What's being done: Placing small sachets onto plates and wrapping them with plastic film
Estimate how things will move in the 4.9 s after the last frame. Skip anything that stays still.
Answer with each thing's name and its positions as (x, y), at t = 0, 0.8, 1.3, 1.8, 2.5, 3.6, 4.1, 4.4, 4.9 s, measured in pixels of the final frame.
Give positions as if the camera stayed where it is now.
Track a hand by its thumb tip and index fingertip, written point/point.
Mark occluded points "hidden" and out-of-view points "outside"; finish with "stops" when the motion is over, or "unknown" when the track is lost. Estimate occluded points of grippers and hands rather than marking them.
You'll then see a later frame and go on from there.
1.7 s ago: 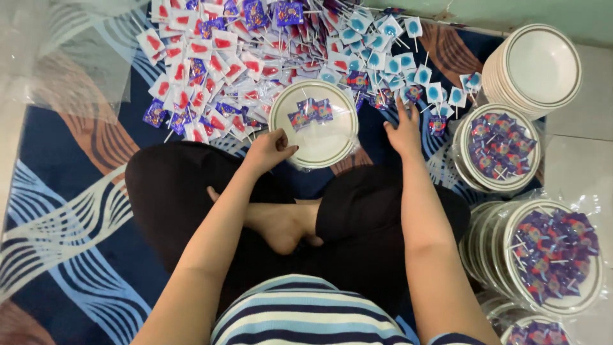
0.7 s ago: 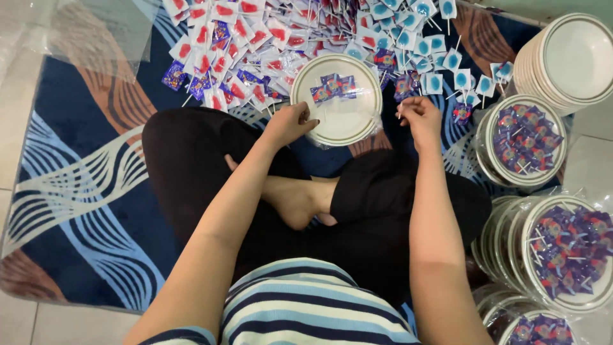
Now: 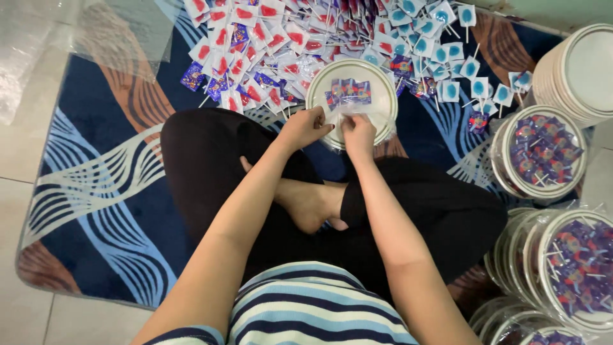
purple and blue lollipop sachet: (448, 91) (450, 88) (416, 120) (401, 124) (346, 139) hidden hidden hidden hidden
purple and blue lollipop sachet: hidden hidden (446, 89) (446, 89) (446, 89) (446, 89) (442, 89) (420, 118) (423, 111)
left hand: (331, 129)/(321, 124) (333, 127)/(322, 123) (333, 127)/(322, 123) (332, 131)/(322, 126) (332, 123)/(321, 124) (328, 129)/(319, 128) (328, 138)/(318, 125) (320, 125)/(312, 113) (318, 133)/(308, 133)
right hand: (341, 116)/(345, 116) (434, 113)/(453, 93) (421, 121)/(420, 122) (409, 132)/(410, 109) (362, 153)/(359, 149) (368, 132)/(363, 128) (426, 120)/(436, 95) (420, 127)/(426, 116) (440, 128)/(439, 129)

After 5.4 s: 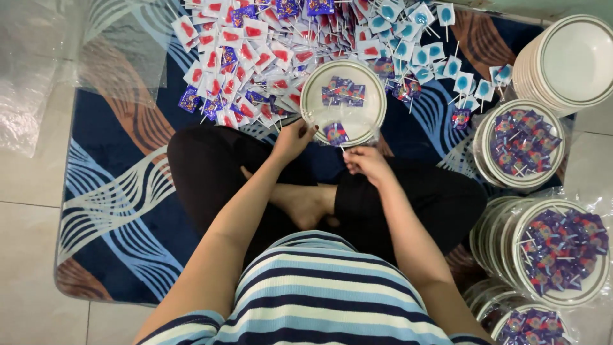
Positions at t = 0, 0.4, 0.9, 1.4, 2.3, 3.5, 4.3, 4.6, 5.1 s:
purple and blue lollipop sachet: (335, 133) (338, 107) hidden hidden hidden hidden hidden hidden hidden
purple and blue lollipop sachet: (408, 90) (408, 90) (408, 90) (406, 94) (337, 113) hidden hidden hidden hidden
purple and blue lollipop sachet: hidden hidden hidden hidden (399, 89) (399, 89) (408, 111) (408, 108) (342, 129)
right hand: (344, 155)/(345, 154) (325, 119)/(331, 121) (385, 120)/(384, 119) (409, 116)/(409, 121) (340, 136)/(339, 139) (400, 119)/(399, 114) (409, 115)/(408, 110) (386, 116)/(393, 114) (350, 155)/(350, 149)

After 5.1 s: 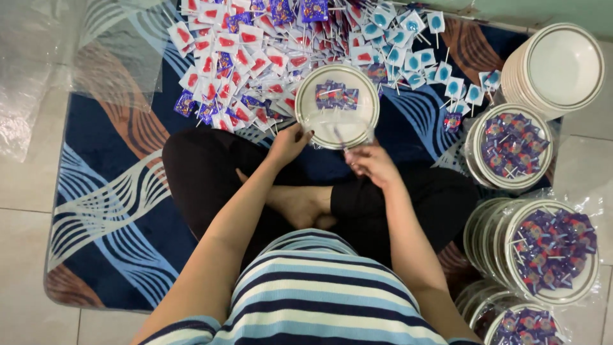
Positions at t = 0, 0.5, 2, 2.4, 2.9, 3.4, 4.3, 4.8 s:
purple and blue lollipop sachet: (339, 134) (348, 104) hidden hidden hidden hidden hidden hidden
purple and blue lollipop sachet: (452, 122) (452, 122) (402, 126) (402, 116) (335, 141) (332, 106) hidden hidden
purple and blue lollipop sachet: hidden hidden hidden (452, 86) (452, 86) (452, 86) (452, 86) (419, 91)
right hand: (348, 160)/(347, 154) (340, 126)/(344, 125) (408, 126)/(402, 104) (409, 131)/(411, 128) (340, 164)/(342, 159) (323, 129)/(328, 128) (434, 118)/(440, 103) (416, 115)/(413, 114)

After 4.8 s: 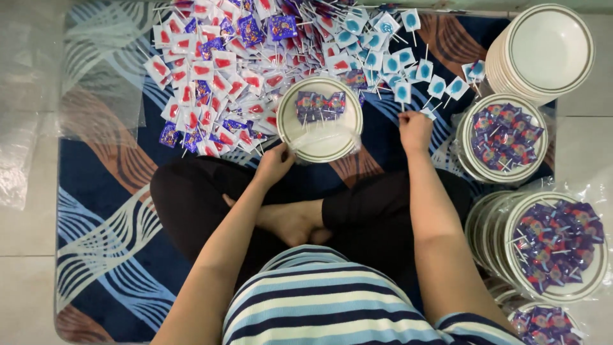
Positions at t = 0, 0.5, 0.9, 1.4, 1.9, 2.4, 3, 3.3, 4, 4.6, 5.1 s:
purple and blue lollipop sachet: (402, 92) (348, 131) (328, 129) (320, 115) hidden hidden hidden hidden hidden hidden hidden
purple and blue lollipop sachet: (428, 114) (428, 114) (428, 114) (428, 114) (415, 117) (375, 126) (346, 138) (319, 140) hidden hidden hidden
purple and blue lollipop sachet: (437, 86) (437, 86) (437, 86) (437, 86) (437, 86) (437, 86) (437, 86) (437, 86) (437, 86) (436, 88) (373, 100)
right hand: (402, 116)/(400, 115) (355, 156)/(356, 149) (326, 149)/(327, 146) (321, 134)/(324, 135) (423, 124)/(425, 112) (401, 124)/(399, 115) (367, 153)/(364, 146) (335, 147)/(337, 145) (339, 135)/(339, 133) (417, 111)/(423, 99) (376, 125)/(381, 113)

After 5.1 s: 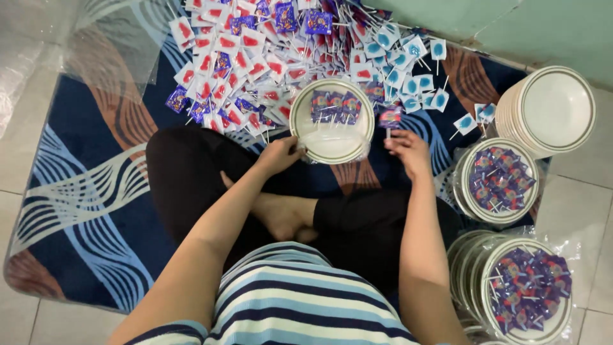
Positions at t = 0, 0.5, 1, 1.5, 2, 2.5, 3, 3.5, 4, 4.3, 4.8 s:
purple and blue lollipop sachet: (390, 118) (320, 139) (315, 124) (313, 134) (320, 148) (325, 147) hidden hidden hidden hidden hidden
purple and blue lollipop sachet: (466, 124) (466, 124) (466, 124) (466, 124) (466, 124) (466, 124) (466, 124) (466, 124) (467, 125) (432, 120) (342, 159)
left hand: (305, 154)/(295, 151) (305, 144)/(299, 153) (307, 149)/(304, 151) (309, 152)/(308, 151) (310, 153)/(308, 152) (309, 153)/(307, 155) (309, 153)/(305, 154) (308, 149)/(302, 154) (307, 149)/(300, 155) (307, 149)/(301, 153) (310, 149)/(305, 154)
right hand: (386, 143)/(393, 133) (324, 161)/(325, 151) (321, 143)/(322, 143) (325, 155)/(325, 151) (333, 164)/(333, 160) (338, 160)/(339, 157) (324, 146)/(329, 148) (408, 137)/(406, 134) (425, 138)/(454, 133) (425, 139)/(425, 136) (359, 174)/(356, 166)

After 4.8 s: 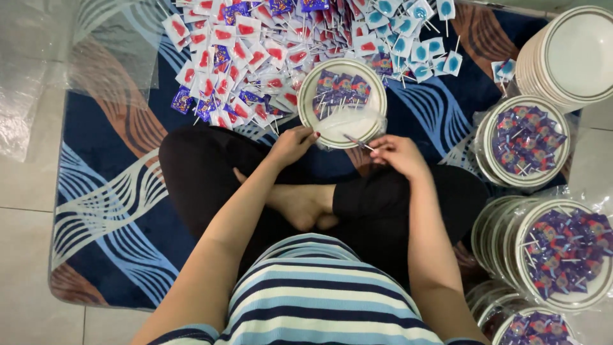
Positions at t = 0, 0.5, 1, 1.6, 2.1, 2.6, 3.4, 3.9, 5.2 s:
purple and blue lollipop sachet: (354, 140) (335, 125) (348, 125) (347, 114) hidden hidden hidden hidden hidden
purple and blue lollipop sachet: (422, 72) (422, 72) (422, 72) (422, 72) (412, 72) (398, 98) (333, 127) hidden hidden
purple and blue lollipop sachet: hidden hidden hidden hidden hidden (420, 72) (420, 72) (420, 72) (330, 128)
left hand: (320, 133)/(316, 139) (319, 135)/(316, 138) (320, 136)/(314, 142) (319, 135)/(314, 140) (317, 135)/(313, 138) (318, 133)/(312, 140) (318, 136)/(315, 139) (320, 134)/(313, 141) (304, 119)/(300, 127)
right hand: (374, 153)/(370, 145) (354, 132)/(354, 129) (353, 138)/(355, 134) (352, 130)/(351, 128) (396, 86)/(404, 80) (407, 122)/(403, 118) (342, 135)/(340, 131) (395, 111)/(391, 109) (351, 144)/(347, 144)

